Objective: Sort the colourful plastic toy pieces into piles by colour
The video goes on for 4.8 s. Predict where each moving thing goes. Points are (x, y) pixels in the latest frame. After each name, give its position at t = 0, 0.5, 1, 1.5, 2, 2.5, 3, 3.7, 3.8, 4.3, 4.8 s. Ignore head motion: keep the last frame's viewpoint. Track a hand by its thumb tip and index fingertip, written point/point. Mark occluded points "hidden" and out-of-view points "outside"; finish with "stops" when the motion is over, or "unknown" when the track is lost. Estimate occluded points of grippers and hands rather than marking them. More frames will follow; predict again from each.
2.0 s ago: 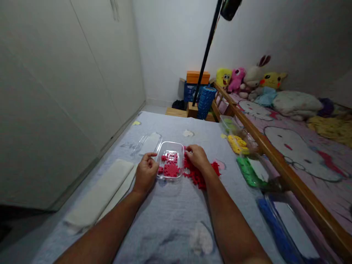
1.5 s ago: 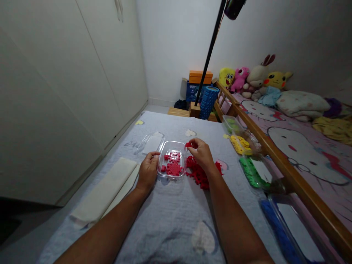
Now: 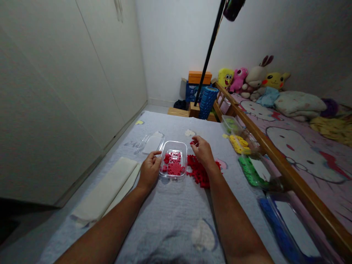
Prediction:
small red toy piece: (193, 142) (168, 149) (169, 151) (169, 151) (169, 151) (169, 151) (169, 151) hidden hidden hidden hidden
red toothed square toy piece: hidden hidden hidden (192, 159) (180, 154) (178, 156) (178, 156) hidden hidden hidden hidden
small red toy piece: hidden hidden hidden hidden hidden hidden (203, 162) (166, 161) (165, 164) hidden hidden
right hand: (192, 145)/(189, 141) (173, 149)/(165, 146) (201, 155)/(197, 152) (195, 159)/(193, 159) (185, 150)/(183, 151) (192, 145)/(190, 145) (206, 164)/(204, 163) (169, 161)/(166, 163) (167, 162)/(163, 162) (196, 156)/(193, 151) (194, 158)/(190, 154)

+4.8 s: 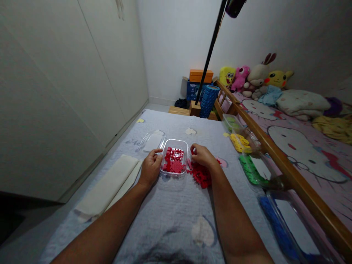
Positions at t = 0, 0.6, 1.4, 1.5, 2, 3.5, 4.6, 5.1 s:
narrow red toy piece: (194, 152) (176, 152) hidden hidden hidden hidden hidden hidden
red toothed square toy piece: hidden hidden hidden hidden hidden (202, 163) (178, 152) (178, 154)
right hand: (195, 156)/(191, 153) (178, 152)/(177, 151) (187, 148)/(183, 146) (192, 150)/(189, 151) (188, 163)/(189, 162) (203, 160)/(201, 159) (183, 147)/(181, 148) (195, 142)/(194, 139)

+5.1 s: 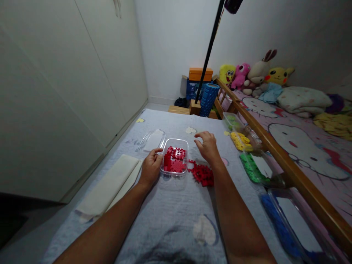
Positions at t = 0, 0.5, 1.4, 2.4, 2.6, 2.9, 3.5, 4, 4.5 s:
red toothed oblong toy piece: hidden (216, 164) (202, 153) (199, 155) stops
red toothed square toy piece: hidden hidden hidden (203, 166) (202, 163) (184, 152) (179, 153) stops
right hand: (196, 141)/(194, 138) (216, 164)/(216, 160) (205, 149)/(205, 148) (203, 172)/(202, 169) (202, 165)/(201, 164) (186, 147)/(184, 147) (195, 157)/(193, 155) (196, 177)/(196, 168) (197, 173)/(199, 165)

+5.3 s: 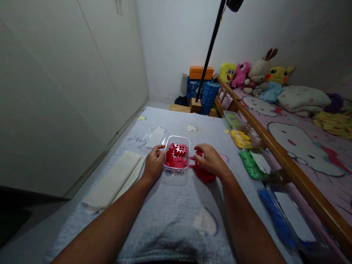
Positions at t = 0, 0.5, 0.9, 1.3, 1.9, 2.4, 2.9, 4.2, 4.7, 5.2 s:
red toothed oblong toy piece: (201, 150) (201, 150) (201, 150) (201, 150) (201, 150) hidden hidden (183, 144) (180, 146) hidden
red toothed frame toy piece: hidden (200, 167) (195, 153) (179, 157) hidden hidden hidden hidden hidden hidden
red toothed frame toy piece: (192, 162) (192, 162) (193, 162) (193, 162) (194, 162) (197, 160) (182, 146) hidden hidden hidden
right hand: (195, 156)/(193, 152) (197, 172)/(198, 163) (193, 159)/(193, 150) (181, 157)/(178, 150) (196, 164)/(195, 161) (200, 167)/(198, 158) (183, 151)/(183, 142) (181, 151)/(181, 140) (184, 145)/(183, 137) (213, 156)/(210, 152)

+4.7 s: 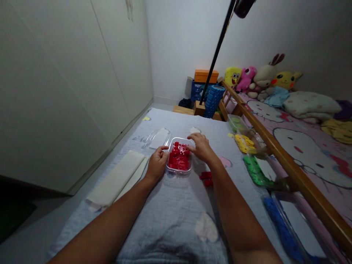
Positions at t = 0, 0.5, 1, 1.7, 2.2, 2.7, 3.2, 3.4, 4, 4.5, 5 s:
small red toy piece: hidden (213, 159) (196, 153) hidden hidden hidden hidden hidden hidden hidden hidden
red toy stick: hidden hidden hidden hidden hidden hidden hidden (211, 168) (205, 157) (181, 159) hidden
right hand: (188, 147)/(187, 140) (216, 159)/(213, 155) (199, 154)/(194, 153) (205, 152)/(201, 149) (219, 180)/(211, 171) (215, 180)/(209, 172) (213, 176)/(209, 173) (213, 176)/(211, 172) (208, 160)/(207, 161) (182, 160)/(180, 161) (214, 167)/(210, 166)

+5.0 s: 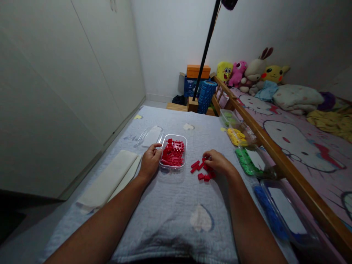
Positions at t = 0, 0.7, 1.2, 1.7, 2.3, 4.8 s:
small red toy piece: (205, 159) (190, 152) hidden hidden hidden hidden
red toy stick: (195, 164) (195, 164) (195, 164) (193, 165) (187, 150) hidden
left hand: (162, 149)/(162, 146) (153, 147)/(152, 141) (127, 171)/(123, 163) (125, 170)/(121, 165) (125, 168)/(121, 163) (99, 174)/(95, 154)
right hand: (207, 162)/(203, 160) (193, 154)/(192, 153) (199, 155)/(196, 154) (202, 165)/(196, 165) (191, 153)/(187, 152) (208, 157)/(205, 157)

